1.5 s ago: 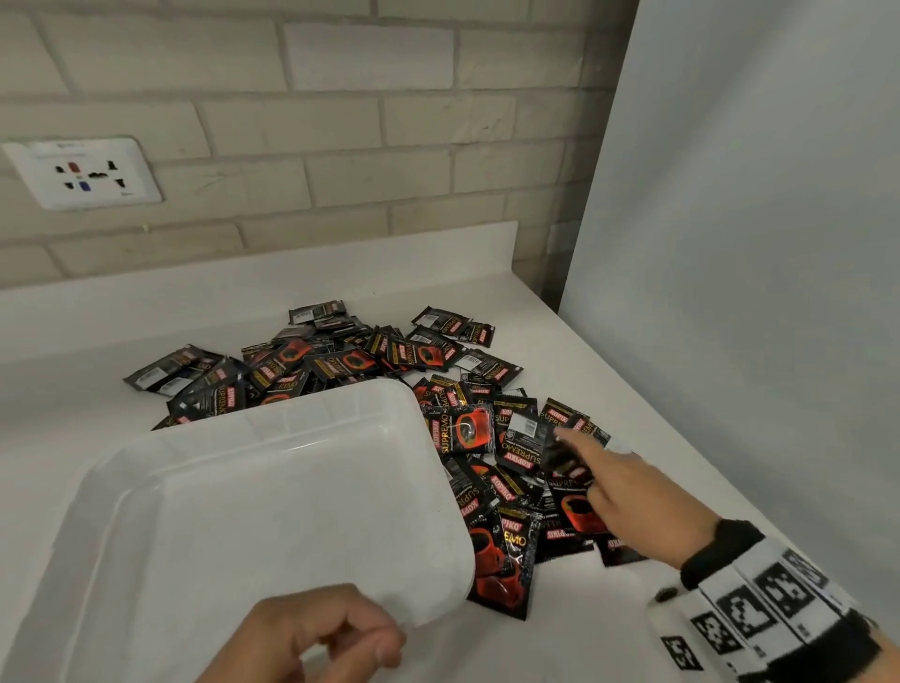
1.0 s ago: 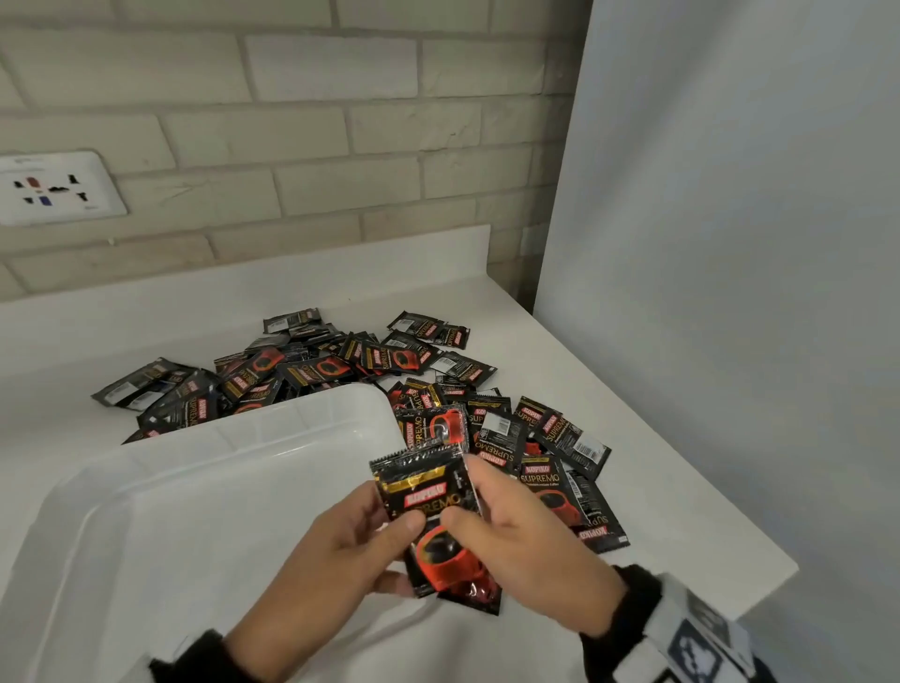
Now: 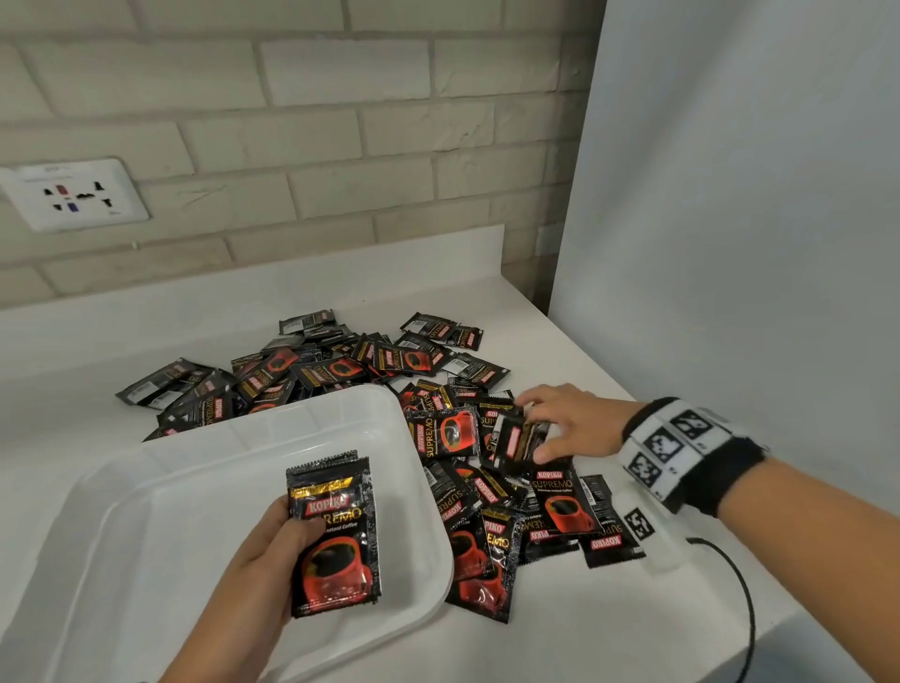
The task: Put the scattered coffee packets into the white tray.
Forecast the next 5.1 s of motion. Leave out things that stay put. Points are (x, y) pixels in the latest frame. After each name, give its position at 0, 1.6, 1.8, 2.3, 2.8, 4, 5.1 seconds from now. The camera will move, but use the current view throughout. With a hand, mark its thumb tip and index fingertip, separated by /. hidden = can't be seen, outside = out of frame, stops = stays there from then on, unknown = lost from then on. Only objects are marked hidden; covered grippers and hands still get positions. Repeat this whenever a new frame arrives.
small stack of black coffee packets: (333, 535) (298, 513) (299, 526) hidden hidden (118, 656) (118, 656)
bunch of black coffee packets: (523, 441) (538, 381) (366, 468) hidden hidden hidden hidden
stack of black and red coffee packets: (564, 503) (564, 503) (564, 503) (564, 503) (564, 503) (608, 495) (497, 519)
left hand: (326, 522)/(349, 494) (293, 506)/(320, 482) (296, 482)/(326, 473) unknown
right hand: (528, 453)/(515, 426) (537, 397)/(516, 360) (362, 466)/(354, 420) unknown

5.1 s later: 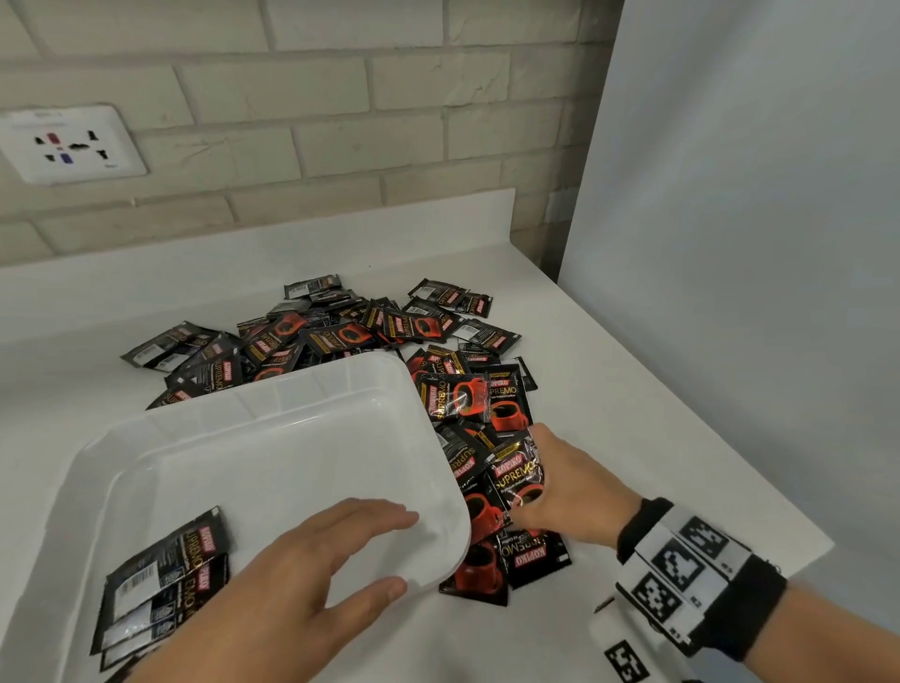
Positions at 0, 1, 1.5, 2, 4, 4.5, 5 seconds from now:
white plastic tray: (253, 507) (253, 507) (253, 507) (253, 507) (266, 524) (265, 528) (257, 528)
stack of black and red coffee packets: (516, 479) (419, 504) (376, 503) (359, 481) hidden (90, 575) (90, 575)
black coffee packet: (537, 553) (539, 515) (539, 505) (580, 405) hidden hidden hidden
left hand: (389, 630)/(418, 479) (419, 500)/(434, 457) (369, 492)/(388, 467) (362, 468)/(370, 447) unknown
right hand: (496, 517)/(504, 443) (432, 507)/(445, 378) (509, 511)/(503, 418) (578, 394)/(583, 379) (401, 637)/(392, 639) (518, 435)/(520, 427) (464, 498)/(482, 428)

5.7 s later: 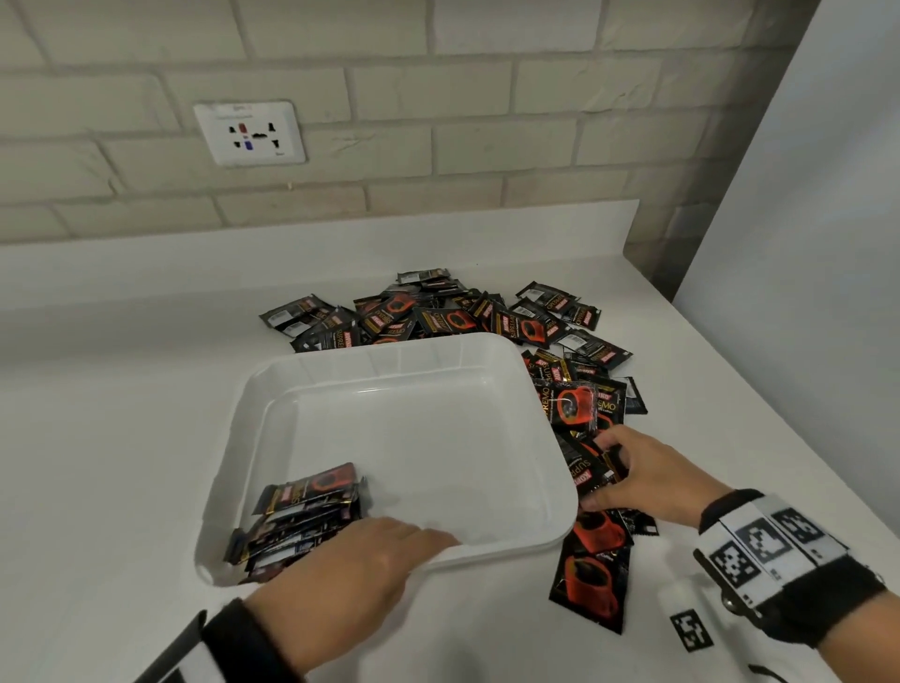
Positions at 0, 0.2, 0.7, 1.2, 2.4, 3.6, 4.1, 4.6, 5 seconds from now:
handful of black and red coffee packets: (593, 462) (597, 466) (650, 486) (667, 415) (399, 447) (414, 455) (479, 475) (465, 439) (436, 441)
black coffee packet with red cup: (592, 577) (592, 577) (592, 577) (592, 577) (682, 544) (658, 457) (518, 427) (471, 420) (430, 442)
left hand: (374, 626)/(451, 567) (397, 624)/(438, 567) (502, 577)/(523, 523) (567, 485)/(547, 426) (384, 440)/(398, 428) (397, 448)/(410, 423) (451, 431)/(472, 433) (470, 449)/(452, 399) (482, 449)/(459, 405)
right hand: (576, 507)/(585, 445) (577, 511)/(587, 452) (646, 488)/(641, 467) (658, 408)/(684, 374) (666, 574)/(687, 543) (651, 462)/(657, 418) (487, 451)/(508, 380) (476, 443)/(494, 406) (501, 405)/(508, 352)

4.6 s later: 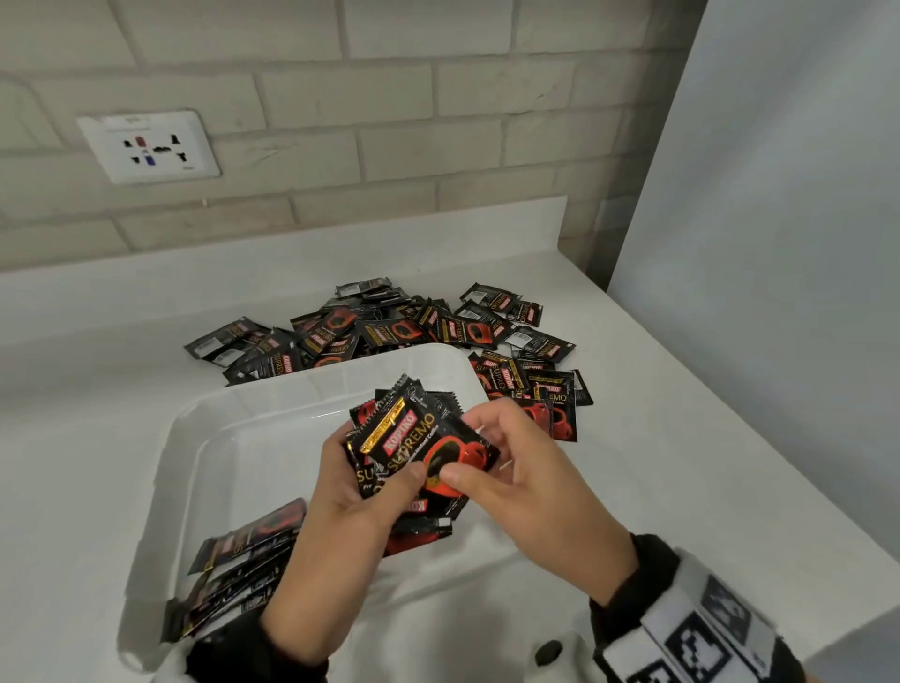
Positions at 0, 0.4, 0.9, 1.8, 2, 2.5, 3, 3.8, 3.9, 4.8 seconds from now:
handful of black and red coffee packets: (415, 465) (385, 470) (409, 501) (410, 564) (410, 568) (391, 576) (399, 577) (386, 571) stops
black coffee packet with red cup: (419, 445) (378, 473) hidden hidden hidden hidden hidden hidden hidden hidden
bunch of black and red coffee packets: hidden hidden hidden (545, 418) (545, 418) (545, 418) (545, 418) (517, 409) (522, 412) (363, 433)
left hand: (424, 469)/(400, 419) (436, 468)/(409, 423) (407, 581)/(413, 507) (401, 554)/(436, 531) (382, 577)/(428, 532) (365, 535)/(410, 527) (391, 581)/(398, 560) (389, 541)/(406, 451) (390, 544)/(400, 428) (387, 474)/(381, 417)
right hand: (429, 464)/(443, 422) (448, 425)/(453, 364) (529, 416)/(492, 356) (540, 452)/(505, 409) (520, 471)/(484, 430) (437, 535)/(414, 533) (417, 525)/(404, 521) (514, 437)/(510, 381) (521, 431)/(519, 398) (511, 378)/(512, 370)

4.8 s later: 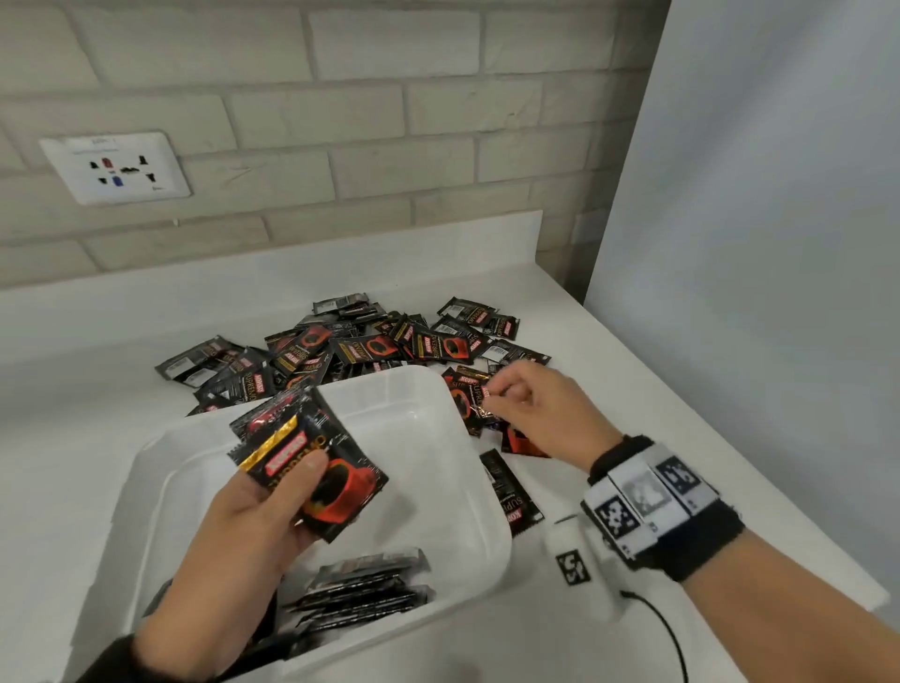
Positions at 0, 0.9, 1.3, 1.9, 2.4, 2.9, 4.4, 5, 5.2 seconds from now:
bunch of black and red coffee packets: (309, 462) (305, 475) (289, 478) (308, 478) (321, 453) (318, 458) (343, 551) (329, 510) (329, 510)
bunch of black coffee packets: (481, 397) (502, 402) (471, 403) (476, 390) (484, 346) (370, 397) hidden hidden hidden
handful of black and red coffee packets: hidden (521, 429) (521, 429) (521, 429) (521, 429) (521, 429) (521, 429) (530, 432) (545, 443)
left hand: (331, 505)/(343, 440) (324, 557)/(343, 468) (311, 534)/(338, 472) (328, 528)/(347, 465) (347, 435)/(357, 439) (315, 422)/(316, 401) (344, 603)/(376, 518) (255, 595)/(326, 487) (257, 588)/(290, 447)
right hand: (479, 396)/(481, 387) (506, 402)/(513, 391) (463, 417)/(467, 399) (467, 410)/(481, 364) (470, 350)/(484, 327) (361, 396)/(354, 363) (538, 377)/(535, 346) (518, 435)/(528, 381) (536, 455)/(542, 430)

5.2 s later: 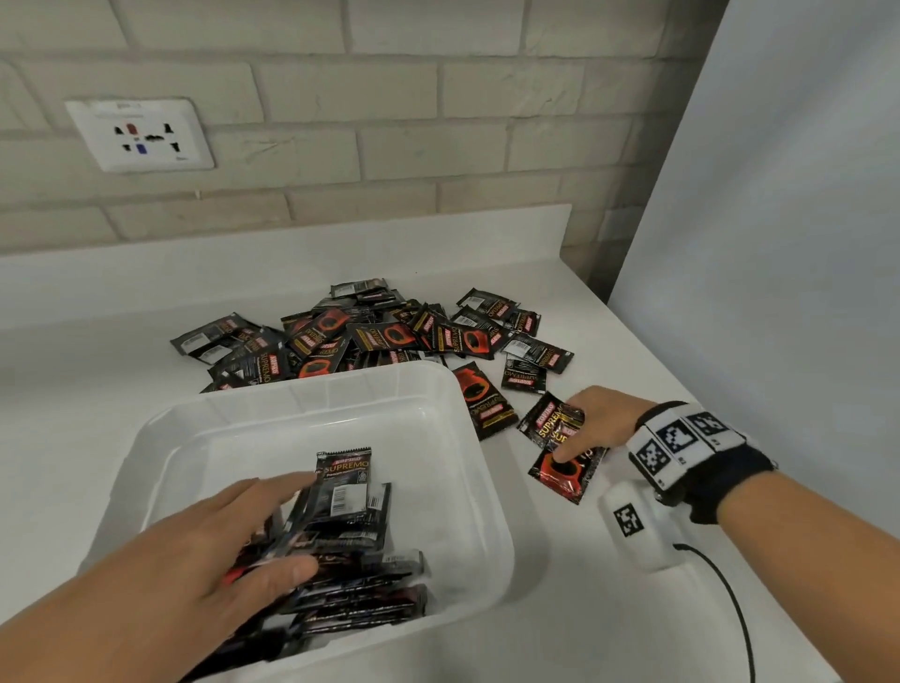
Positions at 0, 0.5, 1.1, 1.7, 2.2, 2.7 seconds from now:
handful of black and red coffee packets: (562, 446) (503, 397) (487, 398) (424, 413) (324, 447) (305, 444)
few black coffee packets: (537, 355) (537, 355) (537, 355) (537, 355) (524, 360) (520, 360)
left hand: (272, 592)/(309, 439) (356, 625)/(407, 493) (191, 463)/(227, 389) (454, 407)/(435, 390) (331, 464)/(334, 442) (288, 454)/(321, 433)
right hand: (553, 458)/(559, 432) (483, 379)/(506, 380) (469, 392)/(485, 347) (407, 387)/(425, 342) (518, 340)/(523, 335) (505, 377)/(529, 366)

